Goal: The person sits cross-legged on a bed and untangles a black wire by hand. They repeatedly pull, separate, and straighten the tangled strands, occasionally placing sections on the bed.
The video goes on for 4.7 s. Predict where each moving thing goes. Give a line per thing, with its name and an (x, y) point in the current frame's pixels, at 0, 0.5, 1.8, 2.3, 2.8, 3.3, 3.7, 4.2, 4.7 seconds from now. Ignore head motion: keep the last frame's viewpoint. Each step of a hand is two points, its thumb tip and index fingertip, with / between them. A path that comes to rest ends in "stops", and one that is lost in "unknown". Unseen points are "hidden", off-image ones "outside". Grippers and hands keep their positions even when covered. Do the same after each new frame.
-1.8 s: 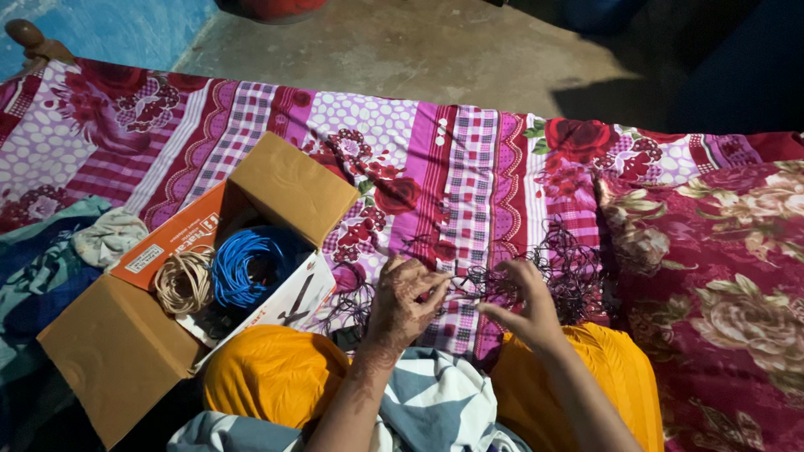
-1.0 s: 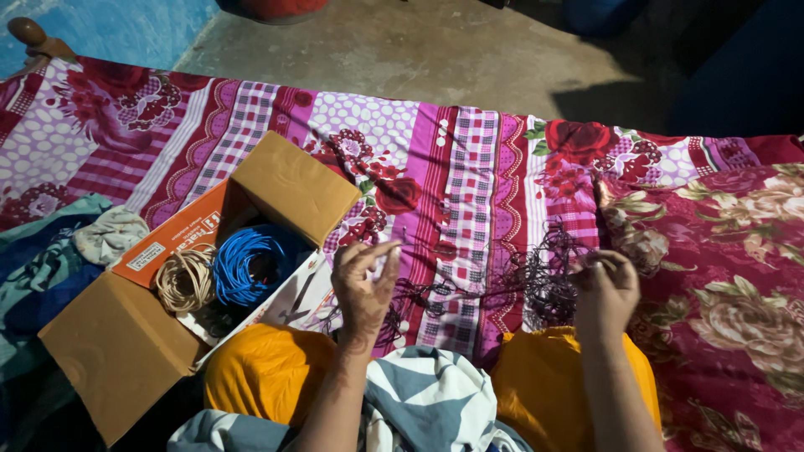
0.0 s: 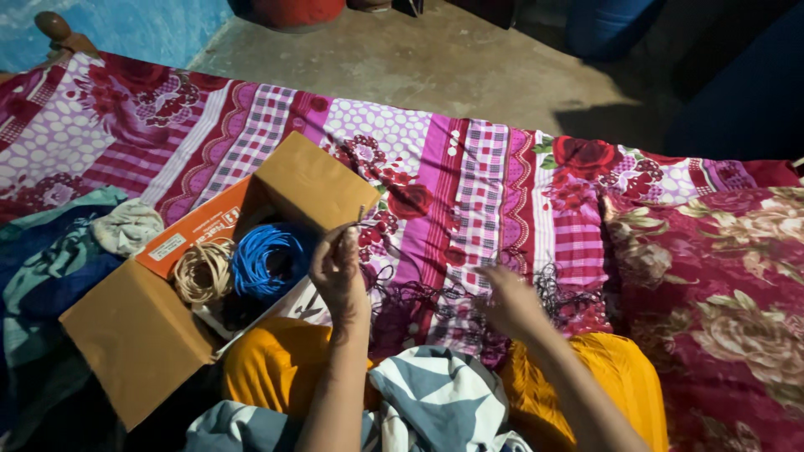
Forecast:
tangled black wire: (484, 299) (507, 290) (454, 297) (477, 275) (515, 273) (530, 272) (506, 297) (496, 300) (501, 295)
left hand: (351, 232)/(350, 228) (384, 243)/(378, 242) (459, 263)/(468, 265) (391, 242)/(410, 247) (338, 243)/(354, 246) (320, 243)/(332, 245) (365, 232)/(385, 233) (322, 234)/(337, 234) (277, 243)/(295, 248)
right hand: (475, 303)/(473, 267) (575, 259)/(559, 251) (446, 316)/(478, 297) (557, 273)/(563, 266) (668, 259)/(680, 258) (710, 251)/(735, 235) (648, 261)/(672, 224) (546, 291)/(531, 281) (715, 262)/(722, 252)

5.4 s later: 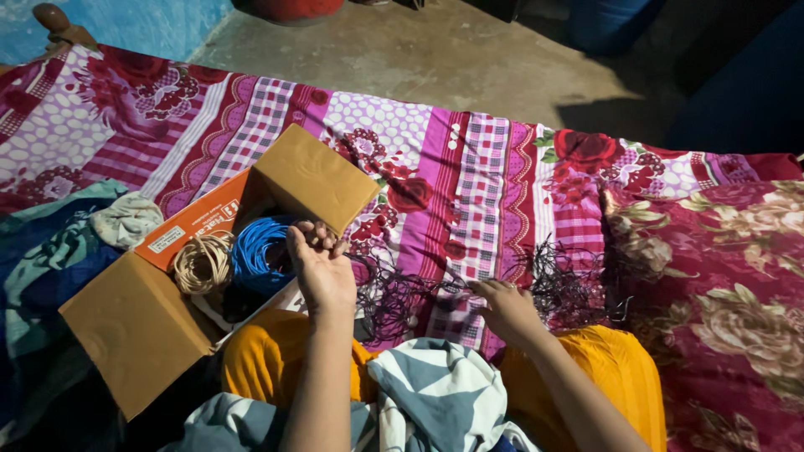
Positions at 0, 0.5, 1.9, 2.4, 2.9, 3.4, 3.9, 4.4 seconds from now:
tangled black wire: (484, 286) (504, 285) (534, 285) (519, 286) (506, 283) (494, 279) (485, 281) (497, 285)
left hand: (290, 231)/(307, 232) (305, 222)/(321, 228) (520, 297)/(516, 284) (507, 287)/(510, 295) (427, 234)/(440, 240) (448, 240)/(463, 247) (441, 248)/(449, 251) (390, 233)/(396, 234)
right hand: (480, 312)/(472, 282) (555, 252)/(555, 236) (593, 279)/(590, 269) (551, 283)/(546, 270) (587, 276)/(578, 268) (517, 291)/(513, 273) (523, 275)/(511, 284) (797, 264)/(803, 250)

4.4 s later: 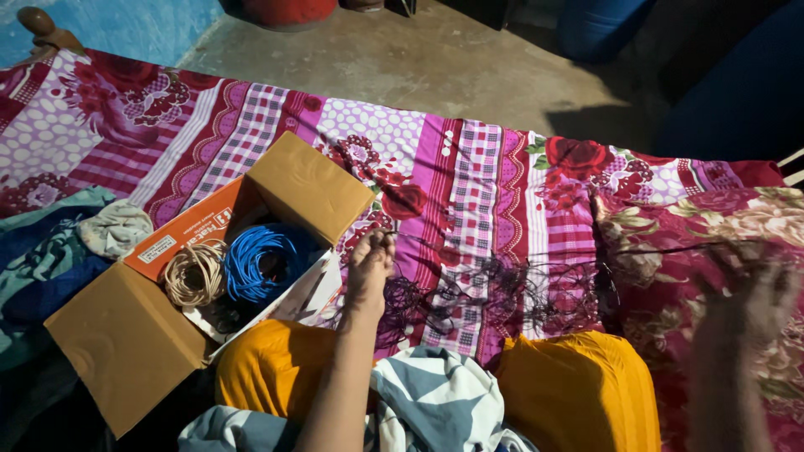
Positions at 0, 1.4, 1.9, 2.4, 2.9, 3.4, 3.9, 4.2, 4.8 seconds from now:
tangled black wire: (490, 289) (496, 292) (495, 293) (475, 295) (491, 287) (495, 283) (476, 289) stops
left hand: (382, 237)/(388, 238) (363, 233)/(368, 231) (363, 236)/(372, 229) (364, 238)/(373, 233) (371, 231)/(381, 230) (406, 251)/(385, 234) (468, 294)/(468, 278) (447, 277)/(449, 283) (387, 248)/(398, 254)
right hand: (777, 266)/(784, 252) (656, 280)/(695, 236) (652, 270)/(698, 217) (476, 314)/(482, 266) (474, 295)/(471, 273) (512, 265)/(516, 261) (484, 298)/(478, 275) (488, 292)/(496, 279) (569, 255)/(567, 273)

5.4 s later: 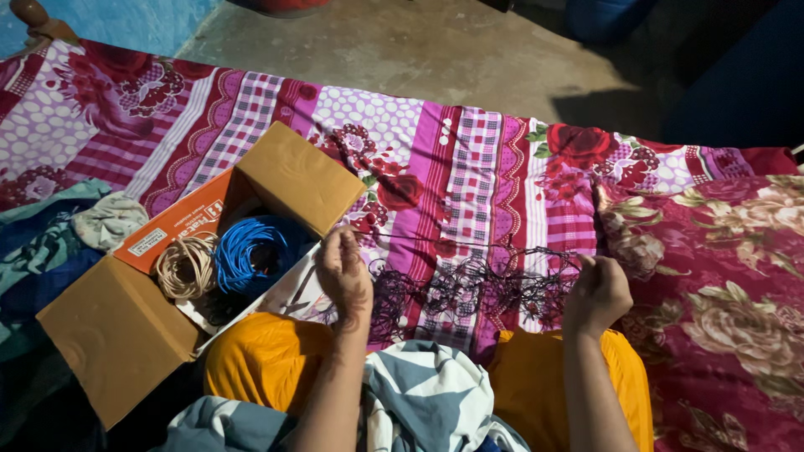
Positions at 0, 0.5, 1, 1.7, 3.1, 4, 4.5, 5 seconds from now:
left hand: (348, 230)/(355, 230) (325, 221)/(329, 218) (328, 236)/(343, 234) (316, 236)/(331, 236) (420, 290)/(424, 275) (397, 248)/(399, 242) (336, 223)/(341, 222) (289, 220)/(300, 222)
right hand: (591, 254)/(594, 262) (588, 255)/(593, 249) (441, 314)/(439, 268) (636, 263)/(622, 268) (486, 269)/(488, 252) (478, 292)/(474, 287) (516, 262)/(521, 258) (608, 246)/(614, 243)

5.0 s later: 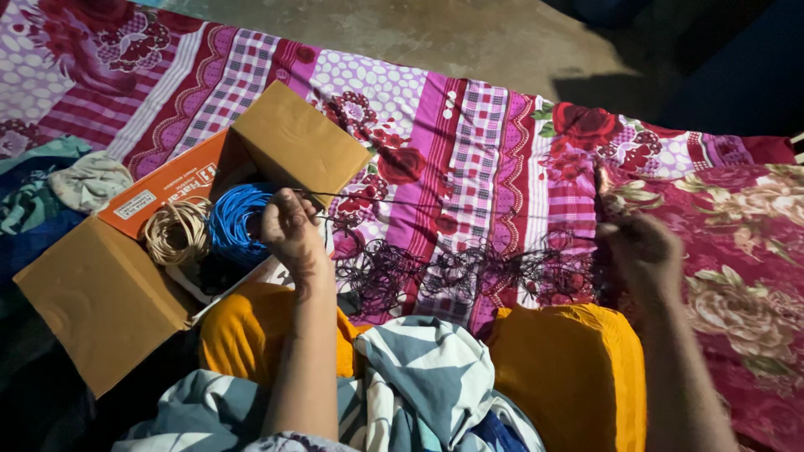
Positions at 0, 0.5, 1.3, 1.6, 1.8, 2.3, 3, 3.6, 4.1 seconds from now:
tangled black wire: (465, 270) (475, 274) (453, 278) (457, 275) (462, 278) (472, 281) (480, 282) (487, 279) (496, 271)
left hand: (287, 192)/(298, 194) (394, 218)/(372, 206) (359, 195)/(353, 196) (326, 193)/(326, 194) (307, 192)/(310, 194) (287, 198)/(291, 199) (347, 205)/(328, 203) (471, 269)/(480, 262) (443, 238)/(445, 235)
right hand: (608, 231)/(613, 228) (641, 171)/(641, 182) (523, 254)/(526, 250) (560, 259)/(566, 248) (583, 263)/(590, 247) (629, 264)/(634, 242) (633, 242)/(631, 233) (553, 227)/(547, 225) (626, 221)/(619, 225)

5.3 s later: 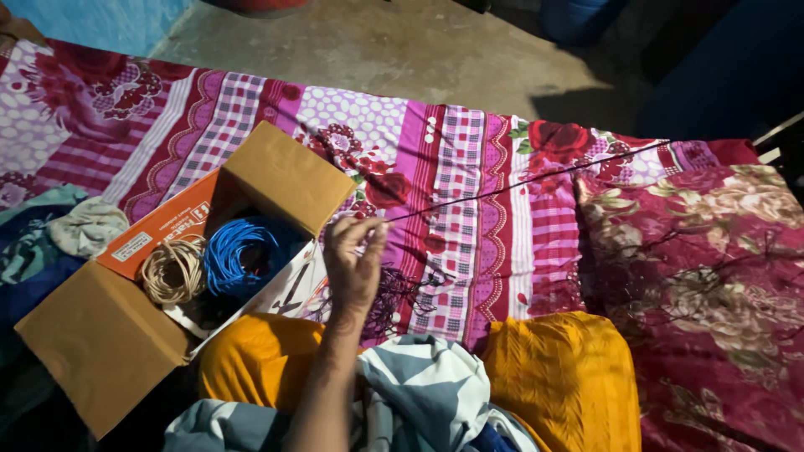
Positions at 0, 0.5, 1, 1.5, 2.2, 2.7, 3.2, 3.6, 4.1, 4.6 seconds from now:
tangled black wire: (528, 257) (505, 268) (497, 267) (490, 268) (518, 263) (505, 268) (481, 270) (485, 267) (485, 266) (489, 274)
left hand: (388, 227)/(384, 224) (401, 247)/(389, 230) (445, 272)/(456, 253) (378, 232)/(375, 235) (381, 236)/(357, 224) (502, 285)/(486, 256) (441, 248)/(447, 257) (441, 250)/(443, 259) (435, 247)/(436, 252) (484, 274)/(481, 267)
right hand: (735, 205)/(730, 214) (567, 235)/(558, 222) (476, 277)/(461, 258) (523, 262)/(527, 254) (551, 251)/(559, 241) (516, 257)/(523, 250) (505, 270)/(509, 261) (542, 251)/(544, 252) (543, 251)/(547, 250) (485, 248)/(479, 242)

